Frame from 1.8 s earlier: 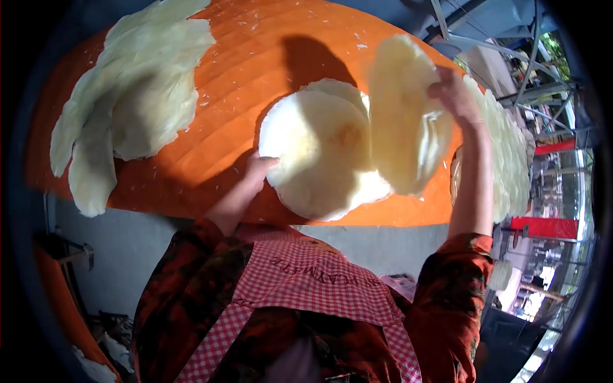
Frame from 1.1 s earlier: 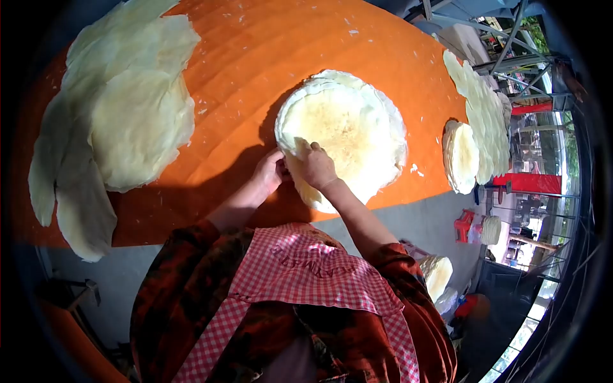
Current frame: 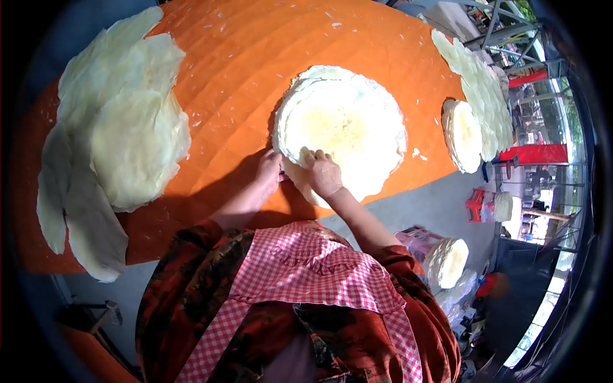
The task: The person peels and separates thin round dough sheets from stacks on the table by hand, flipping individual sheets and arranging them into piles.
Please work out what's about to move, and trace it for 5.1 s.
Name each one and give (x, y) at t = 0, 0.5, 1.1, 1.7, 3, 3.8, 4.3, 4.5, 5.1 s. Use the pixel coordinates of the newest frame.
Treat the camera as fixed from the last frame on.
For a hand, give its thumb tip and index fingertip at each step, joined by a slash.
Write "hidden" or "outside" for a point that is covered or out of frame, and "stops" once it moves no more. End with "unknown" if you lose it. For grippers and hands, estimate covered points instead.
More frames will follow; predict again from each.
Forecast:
stack of round dough sheets: (339, 137) (342, 141) (336, 144) (335, 144) (342, 145) (336, 158) (337, 157) (336, 161) (412, 171)
left hand: (279, 153)/(284, 151) (300, 161)/(293, 144) (294, 162)/(291, 148) (296, 162)/(293, 150) (298, 160)/(296, 148) (295, 137)/(284, 133) (289, 138)/(287, 129) (286, 149)/(285, 139) (391, 170)/(381, 160)
right hand: (310, 169)/(308, 153) (346, 197)/(346, 190) (395, 139)/(394, 133) (374, 206)/(369, 206) (359, 200)/(354, 205) (377, 191)/(367, 185) (374, 190)/(377, 179) (375, 191)/(375, 180) (446, 194)/(445, 176)

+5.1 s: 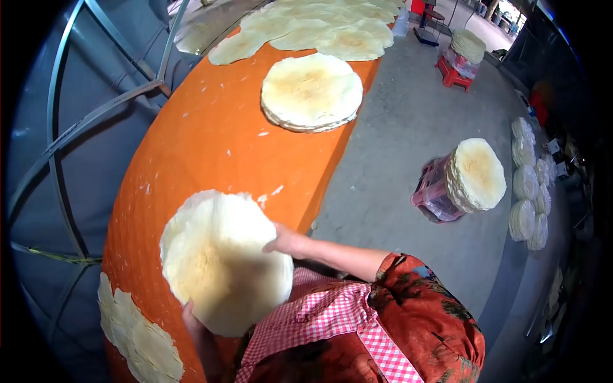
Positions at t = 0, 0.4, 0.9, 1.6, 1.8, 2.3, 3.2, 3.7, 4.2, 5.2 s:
stack of round dough sheets: (226, 265) (284, 102) (316, 71) (318, 76) (315, 78) (224, 161) stops
thin stack of round dough sheets: (198, 234) (198, 234) (198, 234) (198, 234) (198, 234) (198, 234) (202, 256) (211, 240) stops
thin round dough sheet: hidden hidden hidden hidden hidden hidden hidden (199, 243) (198, 239) (125, 215)
left hand: (196, 300)/(200, 287) (223, 140)/(221, 129) (275, 97)/(271, 94) (271, 101)/(271, 107) (286, 101)/(277, 112) (297, 120)/(278, 119) (218, 292)/(221, 287) (214, 283)/(215, 274) (221, 273)/(222, 267) (233, 266)/(230, 265)
right hand: (264, 252)/(252, 229) (332, 92)/(321, 75) (349, 77)/(346, 73) (345, 46)/(339, 51) (329, 55)/(325, 51) (315, 63)/(298, 50) (208, 264)/(208, 262) (215, 210)/(211, 222) (220, 266)/(215, 259) (137, 212)/(132, 217)

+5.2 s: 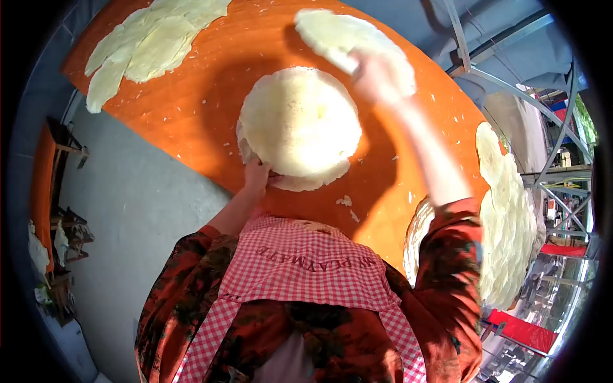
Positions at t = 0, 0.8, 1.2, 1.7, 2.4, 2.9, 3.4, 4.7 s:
thin stack of round dough sheets: (299, 127) (295, 128) (293, 126) (292, 131) (270, 100) (303, 146) (370, 175) (444, 232)
thin round dough sheet: (354, 48) (289, 122) hidden hidden hidden hidden hidden hidden
left hand: (272, 165)/(273, 159) (270, 163)/(270, 162) (269, 161)/(272, 160) (246, 166)/(243, 163) (228, 140)/(230, 134) (250, 140)/(250, 136) (319, 151)/(321, 136) (420, 286)/(431, 287)
right hand: (359, 71)/(351, 58) (291, 161)/(288, 144) (283, 171)/(282, 153) (285, 177)/(281, 168) (288, 105)/(289, 93) (351, 156)/(357, 156) (417, 200)/(422, 198) (458, 224)/(468, 214)

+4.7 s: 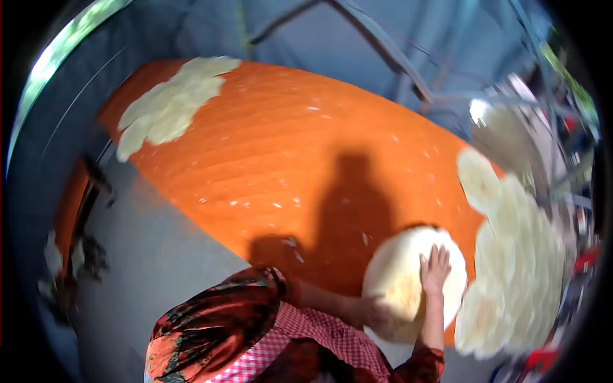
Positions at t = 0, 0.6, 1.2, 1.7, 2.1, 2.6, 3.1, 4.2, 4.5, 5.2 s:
bunch of thin dough sheets: (134, 139) (134, 139) (133, 140) (121, 127) (117, 83) (136, 110) (137, 85) (157, 97) (163, 104) (183, 125)
left hand: (367, 330)/(381, 332) (162, 238)/(163, 238) (103, 216)/(105, 216) (104, 205)/(105, 206) (103, 136)/(105, 136) (114, 122)/(117, 124) (120, 110)/(123, 111) (133, 115)/(137, 117) (131, 108)/(137, 109) (140, 120)/(146, 127)
right hand: (423, 259)/(436, 246) (262, 199)/(266, 190) (125, 158)/(123, 151) (105, 110)/(105, 110) (102, 81)/(102, 80) (120, 119)/(120, 118) (126, 79)/(129, 78) (136, 103)/(137, 99) (139, 113)/(141, 107) (155, 133)/(157, 127)

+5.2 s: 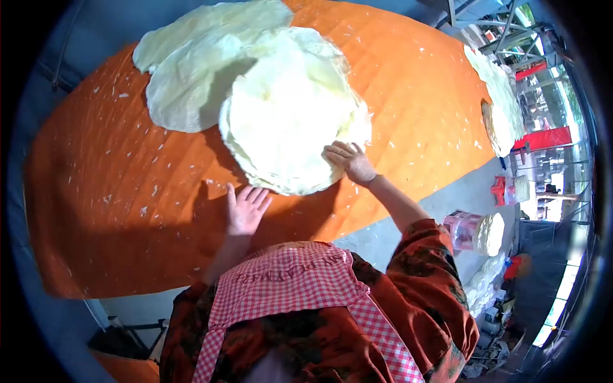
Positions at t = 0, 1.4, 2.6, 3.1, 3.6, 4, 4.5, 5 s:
bunch of thin dough sheets: (287, 124) (335, 165) (323, 167) (323, 167) (323, 167) (323, 167) hidden hidden
bunch of thin dough sheets: (206, 29) (206, 29) (222, 15) (236, 20) (251, 76) (286, 110) (341, 170) hidden
pile of round dough sheets: (340, 101) (340, 101) (340, 101) (340, 101) (340, 101) (340, 101) (340, 101) (406, 143)
left hand: (230, 186)/(255, 183) (215, 132)/(212, 132) stops
right hand: (342, 162)/(328, 151) (336, 102)/(341, 96) outside outside (299, 53)/(304, 55) unknown

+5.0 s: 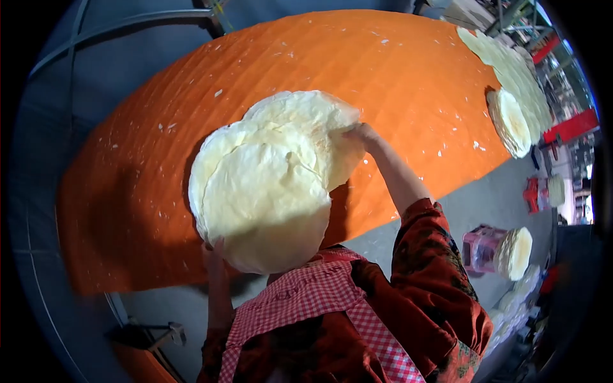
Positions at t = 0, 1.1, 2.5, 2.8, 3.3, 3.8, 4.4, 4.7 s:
pile of round dough sheets: (278, 172) (239, 185) stops
thin round dough sheet: hidden hidden (237, 178) (222, 173) (234, 168) hidden hidden hidden
thin round dough sheet: hidden hidden hidden hidden hidden (217, 162) (220, 181) (220, 182)
left hand: (219, 237)/(214, 235) (188, 244)/(205, 226) (190, 214)/(194, 211) (197, 222)/(196, 218) (206, 216)/(207, 213) (184, 211)/(186, 205) (199, 216)/(199, 221) (197, 214)/(200, 213)
right hand: (343, 132)/(344, 129) (285, 138)/(284, 123) (244, 237)/(235, 210) (248, 148)/(244, 147) (243, 206)/(239, 200) (242, 139)/(244, 137) (232, 216)/(224, 210) (222, 229)/(216, 212)

